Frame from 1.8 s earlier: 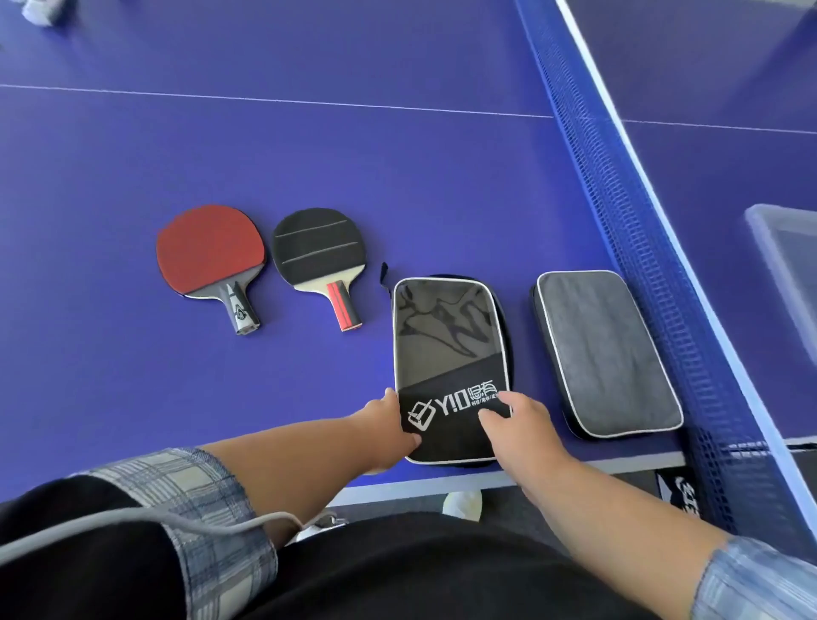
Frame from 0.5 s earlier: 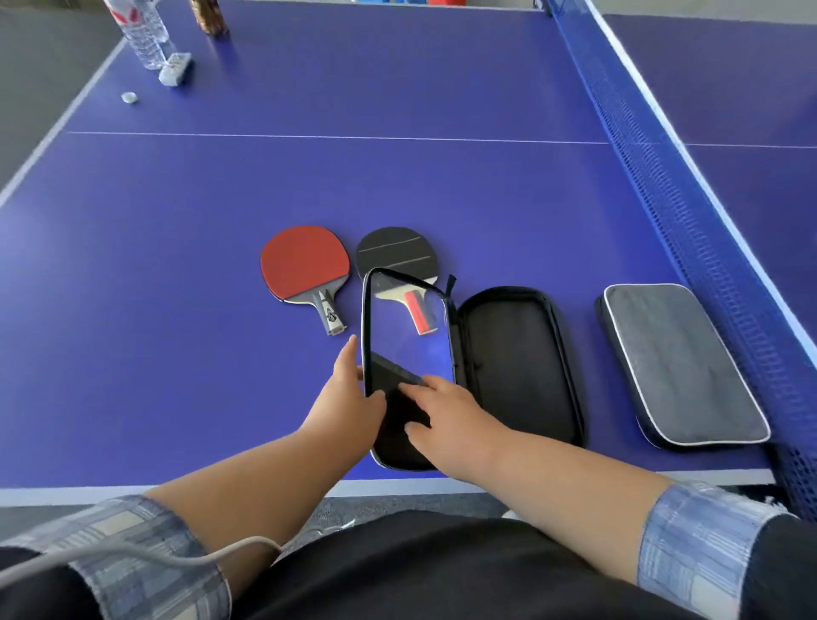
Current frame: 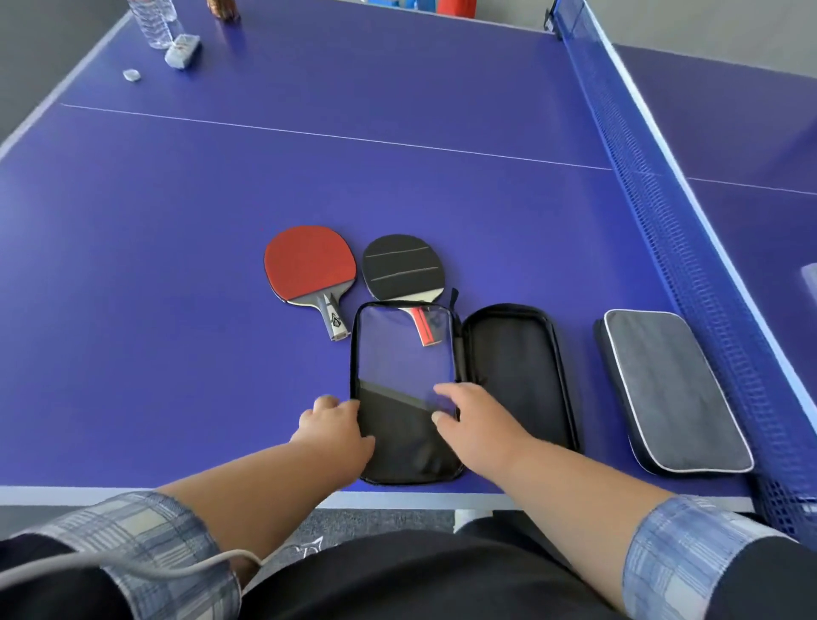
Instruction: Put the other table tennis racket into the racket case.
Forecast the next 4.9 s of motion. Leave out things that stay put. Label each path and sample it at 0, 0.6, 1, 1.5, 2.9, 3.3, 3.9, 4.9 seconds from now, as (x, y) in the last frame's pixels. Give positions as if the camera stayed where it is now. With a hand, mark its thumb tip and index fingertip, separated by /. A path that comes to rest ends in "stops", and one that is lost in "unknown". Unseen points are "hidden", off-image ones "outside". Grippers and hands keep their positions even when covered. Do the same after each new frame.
black-faced racket with red handle: (405, 275) (407, 267) (407, 267) (473, 214) (531, 354) (533, 412) stops
red-faced racket with grey handle: (311, 271) (311, 271) (311, 271) (311, 271) (311, 271) (311, 271) (309, 264) (512, 324)
left hand: (368, 431)/(356, 408) (396, 299)/(359, 297) (418, 312)/(385, 278) (421, 348)/(404, 313) (487, 380)/(498, 376) (340, 332)/(336, 318) (278, 288)/(276, 300) (469, 314)/(460, 320)
right hand: (436, 411)/(436, 384) (442, 273)/(440, 276) (427, 269)/(427, 274) (491, 226)/(489, 227) (529, 383)/(562, 347) (430, 348)/(431, 318) (314, 318)/(340, 314) (538, 386)/(546, 379)

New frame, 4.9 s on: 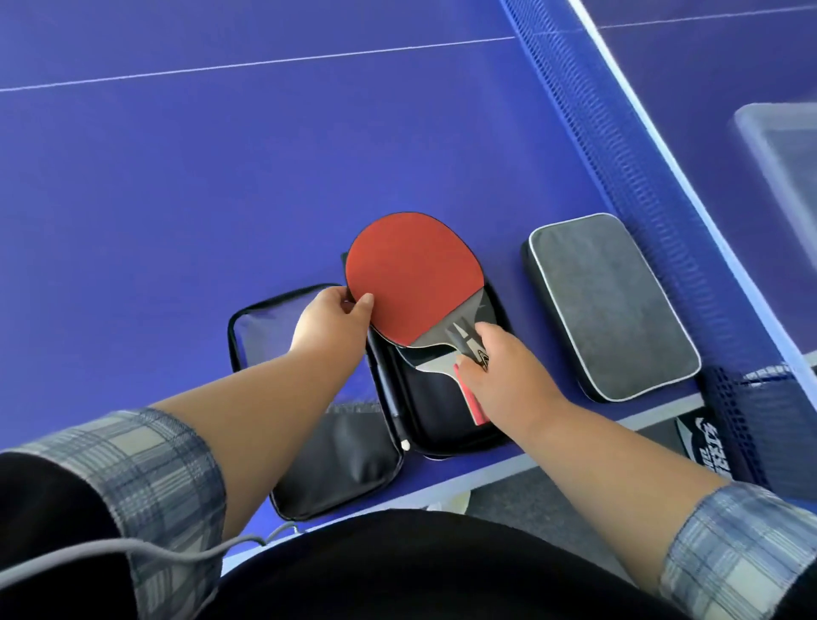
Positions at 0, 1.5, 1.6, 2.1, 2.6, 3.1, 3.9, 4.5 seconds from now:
red-faced racket with grey handle: (420, 286) (434, 312) (388, 360) stops
black racket case with clear window and logo: (380, 390) (385, 379) (382, 376) (377, 388) (450, 356) (461, 351) (421, 362) (414, 351)
left hand: (364, 291)/(360, 296) (291, 353)/(256, 327) (265, 380)/(220, 361) (299, 308)/(315, 334) (441, 334)/(450, 316) (490, 306)/(510, 273) (417, 291)/(399, 297) (417, 324)/(419, 289)
right hand: (462, 355)/(473, 339) (459, 350)/(492, 294) (416, 368)/(432, 309) (304, 460)/(312, 389) (510, 393)/(516, 389) (530, 370)/(528, 366) (513, 348)/(515, 336) (520, 384)/(500, 363)

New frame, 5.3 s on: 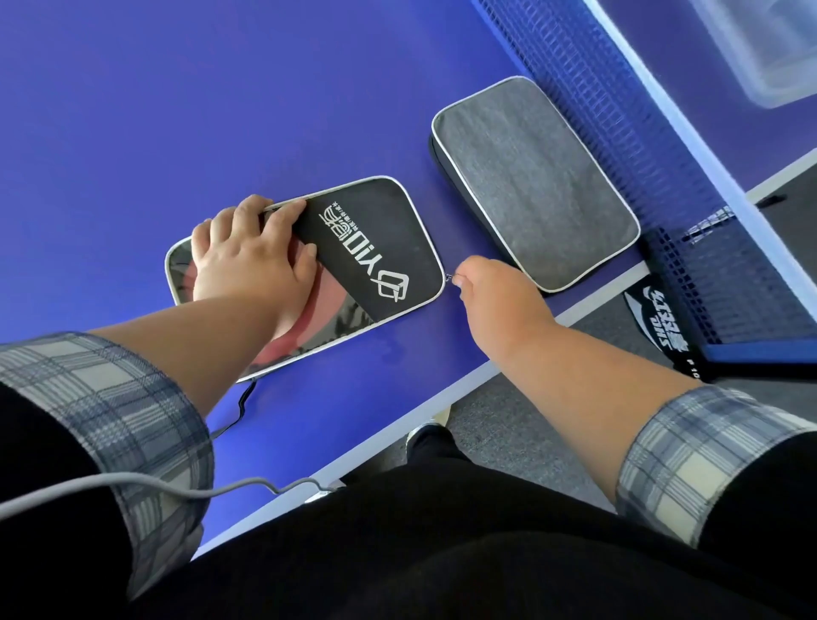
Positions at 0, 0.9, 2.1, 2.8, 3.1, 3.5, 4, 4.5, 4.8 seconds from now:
black racket case with clear window and logo: (313, 275) (315, 275) (326, 247) (327, 247) (328, 247) (327, 243) (313, 233) (302, 234) (302, 234)
left hand: (308, 241)/(294, 206) (303, 243)/(289, 208) (220, 211)/(229, 188) (216, 219)/(231, 212) (199, 202)/(238, 180) (161, 272)/(193, 254) (196, 329)/(206, 337) (174, 350)/(184, 334) (156, 324)/(175, 310)
right hand: (470, 278)/(467, 287) (355, 158)/(359, 173) (270, 235)/(274, 178) (266, 237)/(268, 177) (266, 236)/(269, 177) (266, 236)/(269, 178) (261, 217)/(278, 160) (239, 280)/(223, 228) (236, 280)/(219, 227)

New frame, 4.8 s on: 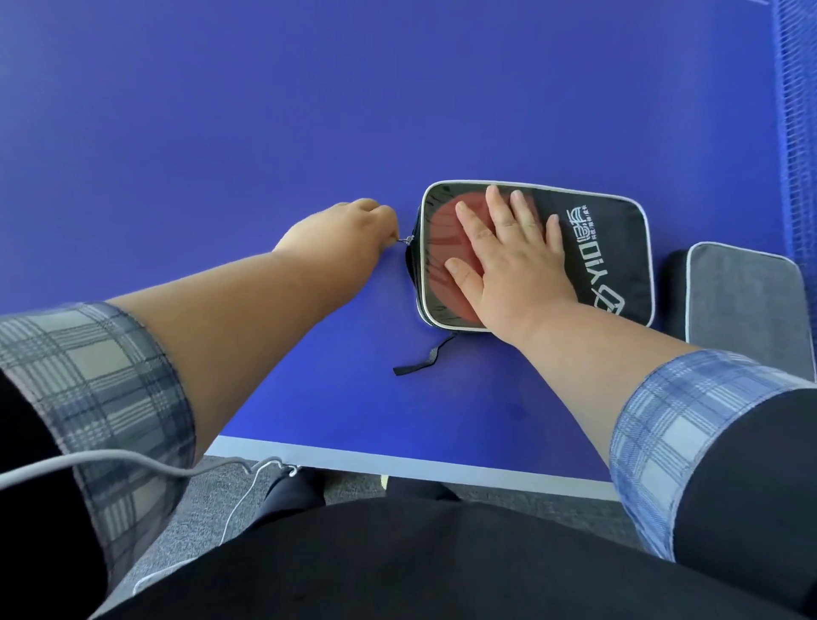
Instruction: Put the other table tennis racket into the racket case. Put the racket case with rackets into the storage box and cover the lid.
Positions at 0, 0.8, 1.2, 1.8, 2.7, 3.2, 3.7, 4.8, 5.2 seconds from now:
black racket case with clear window and logo: (534, 258) (543, 261) (549, 267) (521, 325) (811, 376) (762, 372) outside hidden hidden
grey racket case with white piping: (747, 307) (747, 307) (747, 307) (747, 307) (695, 352) (664, 379) (734, 459) hidden outside
left hand: (363, 239)/(382, 238) (436, 352)/(433, 351) (452, 281)/(436, 277) (402, 262)/(418, 240) (790, 250)/(790, 262) (792, 276)/(723, 266) outside/(792, 301) unknown
right hand: (455, 255)/(466, 202) (452, 257)/(461, 206) (624, 285)/(636, 276) (572, 406)/(599, 413) (759, 451)/(725, 463) (796, 443)/(744, 452) outside unknown

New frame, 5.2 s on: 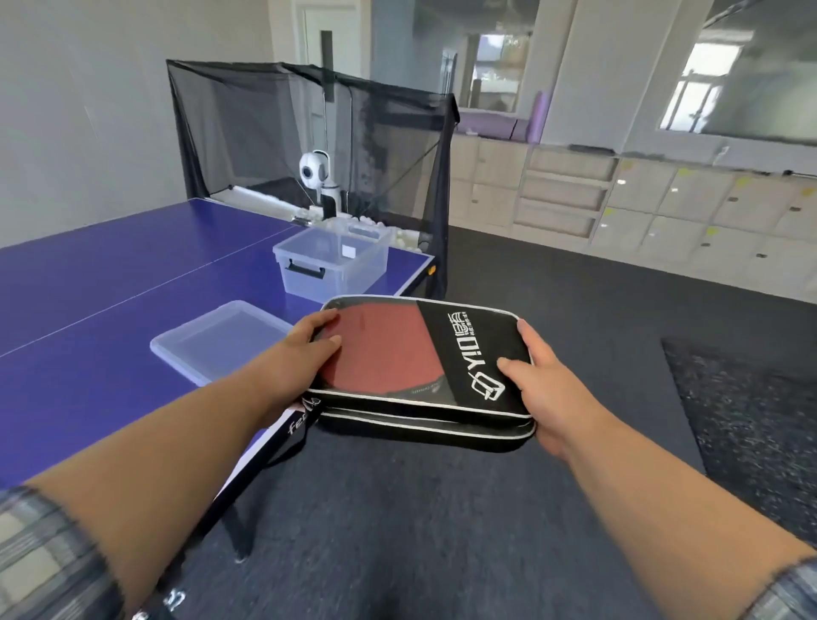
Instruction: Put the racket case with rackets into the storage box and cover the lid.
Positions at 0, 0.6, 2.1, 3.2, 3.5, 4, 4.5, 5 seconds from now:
black racket case with clear window and logo: (419, 358) (448, 257) (333, 239) (339, 260) stops
grey racket case with white piping: (421, 431) (442, 309) (353, 251) (357, 263) stops
clear plastic box lid: (223, 343) (223, 343) (223, 343) (223, 343) (223, 343) (223, 343) (242, 338) (257, 260)
left hand: (337, 332)/(338, 309) (408, 247)/(400, 233) (320, 256)/(309, 264) (311, 240)/(301, 235) (277, 306)/(262, 307) (301, 363)/(289, 359) (294, 343)/(284, 340) (306, 258)/(298, 257)
right hand: (499, 364)/(514, 322) (487, 266)/(500, 247) (346, 234)/(335, 221) (318, 226)/(309, 216) (286, 262)/(274, 260) (303, 330)/(305, 338) (295, 319)/(297, 320) (299, 245)/(294, 244)

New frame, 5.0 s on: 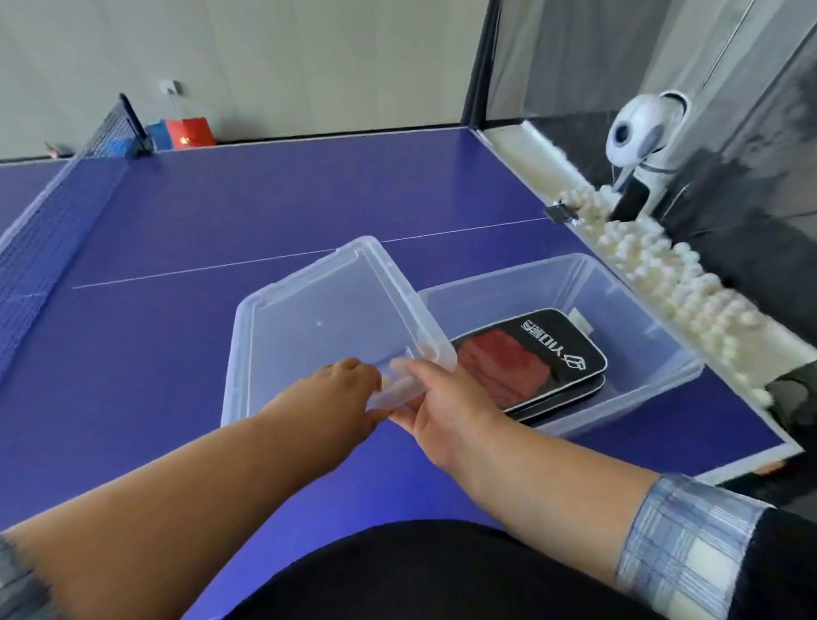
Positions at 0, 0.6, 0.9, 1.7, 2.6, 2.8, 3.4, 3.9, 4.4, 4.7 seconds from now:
clear plastic box lid: (332, 335) (463, 301) (524, 321) (539, 339) (553, 337) stops
left hand: (386, 406)/(380, 387) (635, 314)/(622, 307) (717, 314)/(694, 282) (670, 317)/(640, 292) (683, 318)/(619, 287) (680, 326)/(651, 281) (671, 333)/(629, 287) (502, 368)/(455, 339) (426, 346)/(429, 364) (430, 356)/(425, 371)
right hand: (394, 366)/(398, 348) (606, 296)/(590, 285) (657, 255)/(638, 262) (604, 264)/(585, 260) (622, 304)/(619, 307) (639, 315)/(627, 303) (616, 315)/(624, 279) (512, 342)/(505, 312) (451, 337)/(440, 317) (451, 337)/(440, 316)

